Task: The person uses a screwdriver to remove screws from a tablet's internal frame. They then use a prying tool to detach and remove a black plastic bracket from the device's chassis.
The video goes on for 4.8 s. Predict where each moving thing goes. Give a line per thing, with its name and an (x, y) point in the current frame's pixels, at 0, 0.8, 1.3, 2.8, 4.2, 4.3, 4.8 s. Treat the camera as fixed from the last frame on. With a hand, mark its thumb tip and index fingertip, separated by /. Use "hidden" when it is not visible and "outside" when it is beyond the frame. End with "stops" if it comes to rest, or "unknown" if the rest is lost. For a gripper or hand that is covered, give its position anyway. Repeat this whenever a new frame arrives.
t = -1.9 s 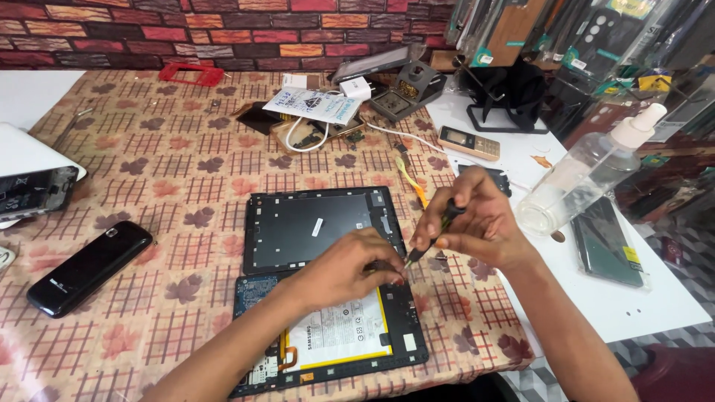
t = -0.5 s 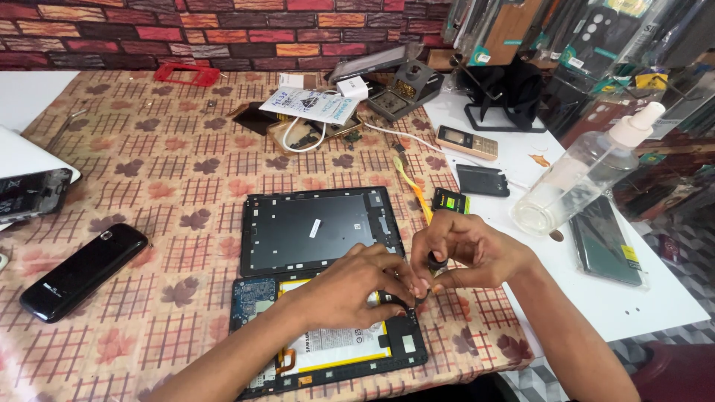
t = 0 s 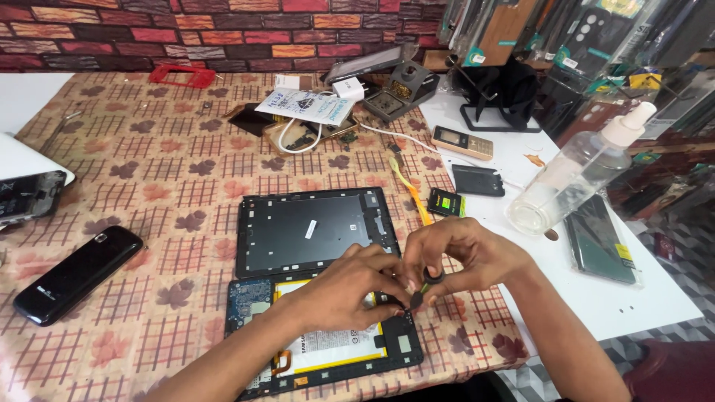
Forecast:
black and green precision screwdriver: (426, 286) (425, 278) (422, 274) (422, 260) (440, 285) (440, 293) (435, 308)
left hand: (395, 321)/(405, 307) (397, 320)/(404, 305) (395, 321)/(400, 306) (400, 322)/(402, 308) (327, 237)/(328, 228) (336, 236)/(333, 228) (384, 374)/(415, 320)
right hand: (430, 300)/(437, 272) (430, 295)/(436, 260) (425, 294)/(431, 256) (431, 268)/(433, 233) (452, 283)/(462, 242) (456, 295)/(463, 258) (437, 323)/(448, 299)

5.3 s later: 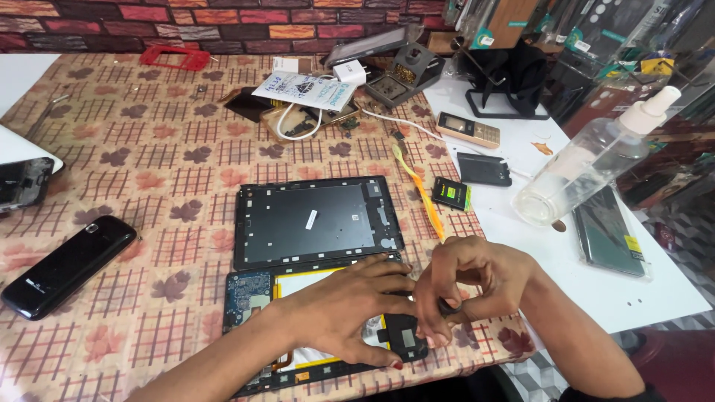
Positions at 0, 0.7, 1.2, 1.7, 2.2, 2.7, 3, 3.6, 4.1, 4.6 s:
black and green precision screwdriver: (444, 308) (442, 323) (436, 321) (443, 321) (427, 316) (436, 323) (428, 291) (420, 223) (395, 242) (393, 247)
long black plastic bracket: (403, 332) (403, 332) (403, 332) (403, 332) (403, 332) (403, 332) (403, 332) (403, 332) (403, 332) (387, 311)
left hand: (390, 369)/(420, 314) (389, 370)/(424, 316) (376, 364)/(399, 311) (390, 350)/(410, 332) (394, 351)/(408, 334) (402, 355)/(417, 329) (415, 343)/(428, 318) (350, 236)/(352, 228) (363, 336)/(362, 222) (363, 337)/(356, 225)
right hand: (447, 323)/(460, 302) (448, 343)/(457, 315) (443, 327)/(449, 313) (449, 330)/(460, 315) (435, 327)/(433, 303) (445, 321)/(449, 309) (441, 302)/(443, 273) (420, 220)/(410, 177) (382, 290)/(367, 204) (382, 299)/(356, 209)

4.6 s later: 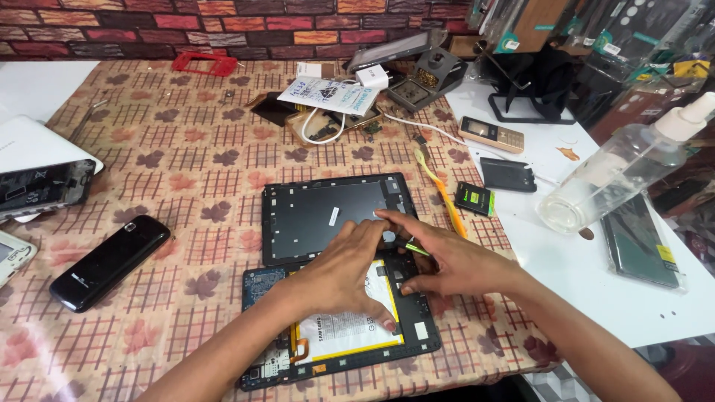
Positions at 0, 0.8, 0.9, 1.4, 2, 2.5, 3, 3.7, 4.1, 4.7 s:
black and green precision screwdriver: (414, 247) (462, 215) (476, 206) (451, 207) (298, 219) (260, 231) (244, 241) (237, 247) stops
long black plastic bracket: (412, 305) (444, 266) (463, 263) (462, 262) (423, 272) stops
left hand: (384, 335)/(377, 225) (376, 309)/(384, 245) (340, 296)/(349, 247) (285, 321)/(322, 253) (264, 274)/(280, 255) (249, 255)/(258, 228) (251, 238)/(254, 230) (259, 251)/(263, 250) (255, 269)/(256, 244) (255, 277)/(255, 256)
right hand: (403, 297)/(379, 209) (440, 253)/(413, 185) (447, 234)/(425, 186) (447, 229)/(430, 191) (290, 240)/(306, 180) (253, 249)/(263, 202) (244, 262)/(239, 220) (238, 267)/(232, 233) (242, 265)/(242, 225) (246, 273)/(241, 233)

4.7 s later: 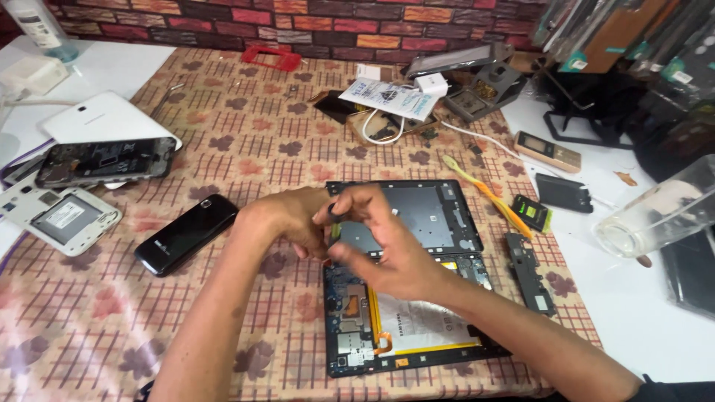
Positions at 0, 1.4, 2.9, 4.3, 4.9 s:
black and green precision screwdriver: (335, 229) (387, 199) (372, 241) (370, 237) (379, 225)
left hand: (324, 259)/(325, 240) (344, 243)/(349, 232) (349, 278)/(342, 261) (346, 278)/(343, 254) (355, 279)/(360, 253)
right hand: (335, 251)/(339, 214) (387, 214)/(404, 160) (375, 253)/(374, 214) (374, 248)/(374, 217) (381, 236)/(393, 196)

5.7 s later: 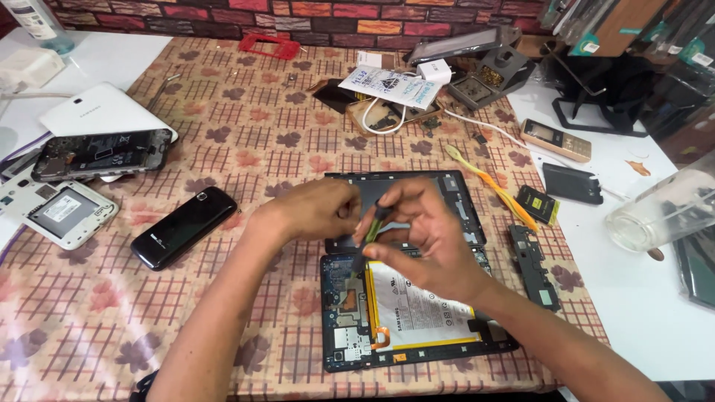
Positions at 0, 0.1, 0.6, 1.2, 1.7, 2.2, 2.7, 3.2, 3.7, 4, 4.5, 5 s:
black and green precision screwdriver: (370, 238) (362, 243) (350, 261) (350, 264) (351, 261) (357, 255) (399, 204) (392, 219) (366, 258) (368, 247) (365, 251) (363, 259)
left hand: (354, 227)/(347, 216) (352, 214)/(344, 206) (335, 250)/(336, 234) (327, 280)/(332, 252) (329, 278)/(334, 258) (330, 282)/(334, 261) (347, 274)/(369, 261) (364, 214)/(371, 196) (348, 296)/(352, 266) (350, 286)/(357, 264) (347, 284)/(355, 268) (346, 282)/(351, 264)
right hand: (372, 249)/(385, 205) (361, 259)/(372, 216) (347, 278)/(358, 237) (353, 282)/(357, 250) (353, 288)/(358, 246) (363, 272)/(369, 232) (396, 219)/(427, 176) (387, 243)/(405, 187) (368, 287)/(368, 240) (367, 271)/(370, 225) (365, 276)/(367, 232) (361, 285)/(362, 239)

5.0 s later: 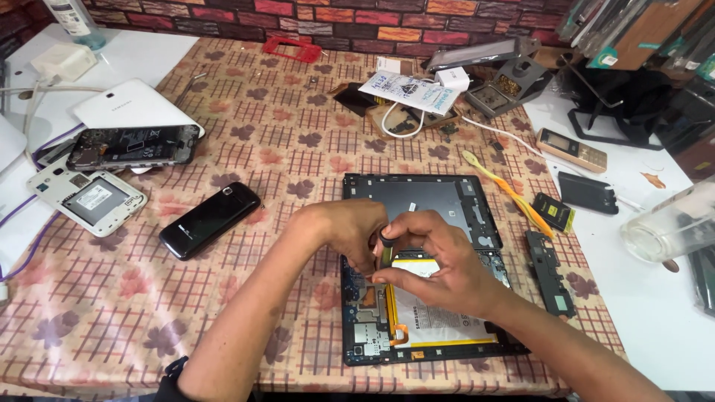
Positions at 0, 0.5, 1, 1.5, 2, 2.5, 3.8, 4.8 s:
black and green precision screwdriver: (387, 255) (403, 255) (396, 262) (397, 260) (393, 258) (403, 243) (391, 286) (407, 288)
left hand: (365, 278)/(370, 261) (370, 284)/(368, 266) (371, 285)/(373, 274) (377, 289)/(374, 275) (375, 287)/(374, 271) (372, 293)/(380, 275) (376, 287)/(388, 267) (372, 300)/(387, 291)
right hand: (384, 280)/(388, 236) (406, 281)/(414, 239) (397, 291)/(409, 247) (401, 277)/(411, 244) (401, 283)/(402, 244) (410, 263)/(418, 218) (398, 309)/(395, 267) (402, 305)/(410, 264)

